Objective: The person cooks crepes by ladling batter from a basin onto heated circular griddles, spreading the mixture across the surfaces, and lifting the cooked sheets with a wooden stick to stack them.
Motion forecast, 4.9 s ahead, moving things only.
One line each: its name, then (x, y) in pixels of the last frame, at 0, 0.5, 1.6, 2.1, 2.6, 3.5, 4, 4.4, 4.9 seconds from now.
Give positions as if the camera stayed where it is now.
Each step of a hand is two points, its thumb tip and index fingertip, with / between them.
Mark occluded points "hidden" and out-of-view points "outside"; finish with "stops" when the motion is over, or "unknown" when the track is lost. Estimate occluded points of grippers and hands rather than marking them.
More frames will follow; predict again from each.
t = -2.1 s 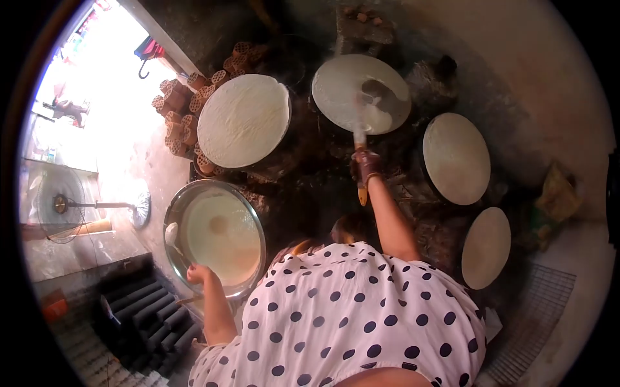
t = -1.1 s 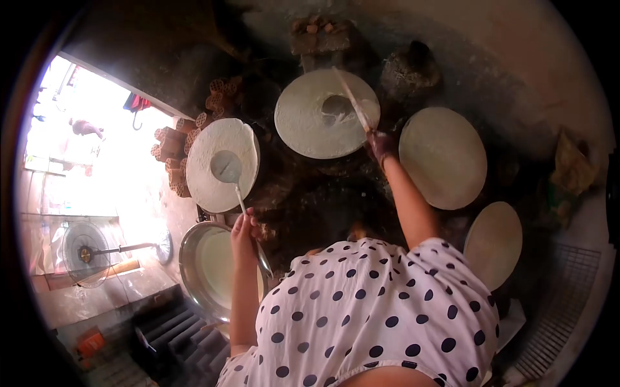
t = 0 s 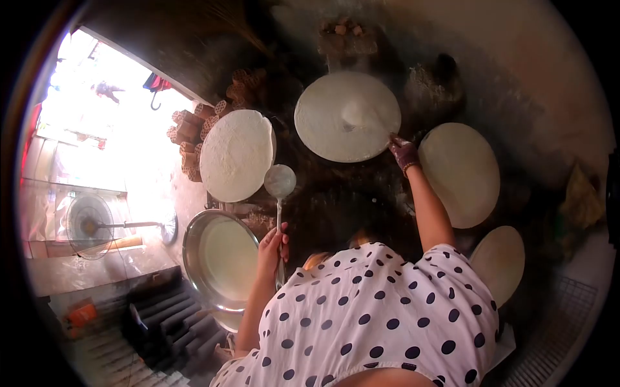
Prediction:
metal ladle: (279, 205) (311, 172) (343, 138) (343, 137) (288, 232) (211, 243) (197, 253) stops
long flat wooden spreading stick: (384, 134) (373, 146) (383, 197) (414, 175) (383, 189) (218, 265) (209, 268) stops
left hand: (279, 232)/(286, 224) (306, 192)/(312, 192) (342, 149)/(343, 159) (336, 153)/(344, 150) (284, 238)/(293, 236) (218, 261)/(224, 253) (205, 264)/(210, 258) (204, 264)/(208, 257) unknown
right hand: (389, 145)/(389, 138) (388, 160)/(386, 152) (393, 226)/(396, 212) (412, 213)/(418, 200) (377, 226)/(383, 215) (267, 196)/(272, 192) (281, 139)/(291, 137) (225, 113)/(221, 104) (212, 132)/(211, 130)

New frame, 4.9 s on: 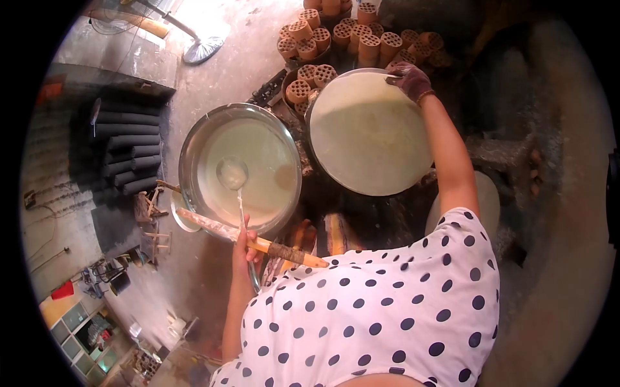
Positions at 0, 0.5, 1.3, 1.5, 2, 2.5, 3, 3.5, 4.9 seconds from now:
metal ladle: (244, 198) (244, 199) (318, 247) (354, 330) (329, 385) outside (320, 381) (323, 384) (320, 315)
long flat wooden spreading stick: (251, 236) (252, 236) (293, 266) (328, 328) (313, 381) (304, 386) (300, 379) (304, 380) (300, 315)
round pale crepe: (370, 128) (381, 141) (401, 331) (325, 386) outside outside outside outside hidden
round pale crepe: hidden hidden (311, 384) (311, 384) (311, 384) (311, 384) outside outside outside
right hand: (389, 82)/(390, 76) (409, 88)/(410, 79) (383, 336)/(389, 332) outside outside outside outside outside (300, 332)/(298, 326)

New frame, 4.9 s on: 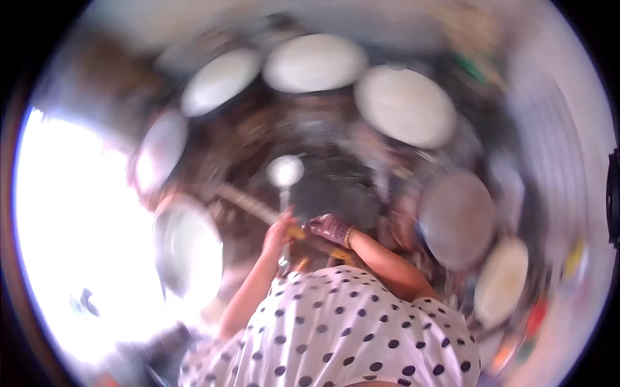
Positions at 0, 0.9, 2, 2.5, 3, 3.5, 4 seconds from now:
metal ladle: (285, 198) (193, 254) (137, 269) (131, 172) (158, 133) (112, 153) (164, 253)
long flat wooden spreading stick: (286, 224) (201, 231) (155, 208) (189, 118) (192, 115) (194, 129) (188, 130)
left hand: (287, 217)/(293, 217) (197, 262)/(200, 260) (136, 276)/(139, 268) (135, 178)/(137, 173) (162, 138)/(165, 134) (125, 160)/(117, 159) (175, 256)/(178, 253)
right hand: (310, 228)/(308, 231) (208, 229)/(207, 226) (163, 200)/(152, 206) (212, 114)/(205, 110) (205, 117)/(199, 110) (200, 137)/(201, 132) (198, 137)/(197, 131)

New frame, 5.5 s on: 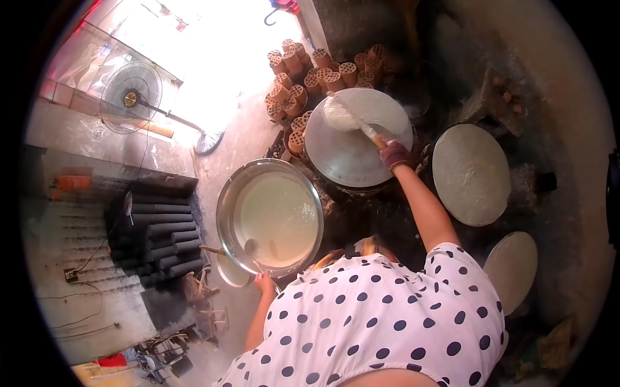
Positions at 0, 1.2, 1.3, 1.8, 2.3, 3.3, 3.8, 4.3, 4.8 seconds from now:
metal ladle: (259, 265) (265, 279) (265, 279) (269, 288) (261, 272) (235, 265) (252, 255) (273, 236) (276, 228)
long flat wooden spreading stick: (368, 131) (368, 132) (360, 140) (369, 153) (407, 147) (371, 201) (395, 186) (408, 176) (404, 157)
left hand: (269, 272)/(267, 274) (273, 282)/(273, 284) (274, 282)/(275, 283) (278, 292)/(280, 292) (269, 278)/(270, 278) (247, 280)/(246, 279) (259, 269)/(260, 266) (279, 248)/(277, 242) (284, 241)/(285, 234)
right hand: (380, 150)/(384, 139) (390, 138)/(388, 127) (384, 149)/(379, 138) (401, 152)/(391, 145) (413, 178)/(412, 169) (369, 216)/(367, 221) (398, 203)/(395, 207) (415, 196)/(411, 199) (412, 169)/(407, 171)

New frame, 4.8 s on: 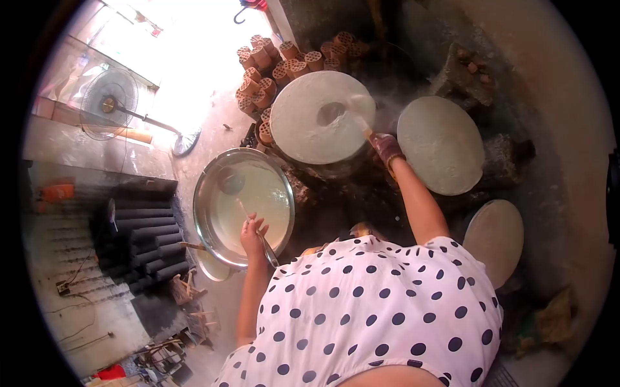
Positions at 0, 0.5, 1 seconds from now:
metal ladle: (243, 209) (254, 206) (279, 195)
long flat wooden spreading stick: (366, 131) (377, 142) (365, 128)
left hand: (251, 221)/(252, 215) (260, 225)/(260, 215) (279, 214)/(283, 206)
right hand: (375, 141)/(371, 144) (375, 156)/(378, 151) (370, 145)/(373, 146)

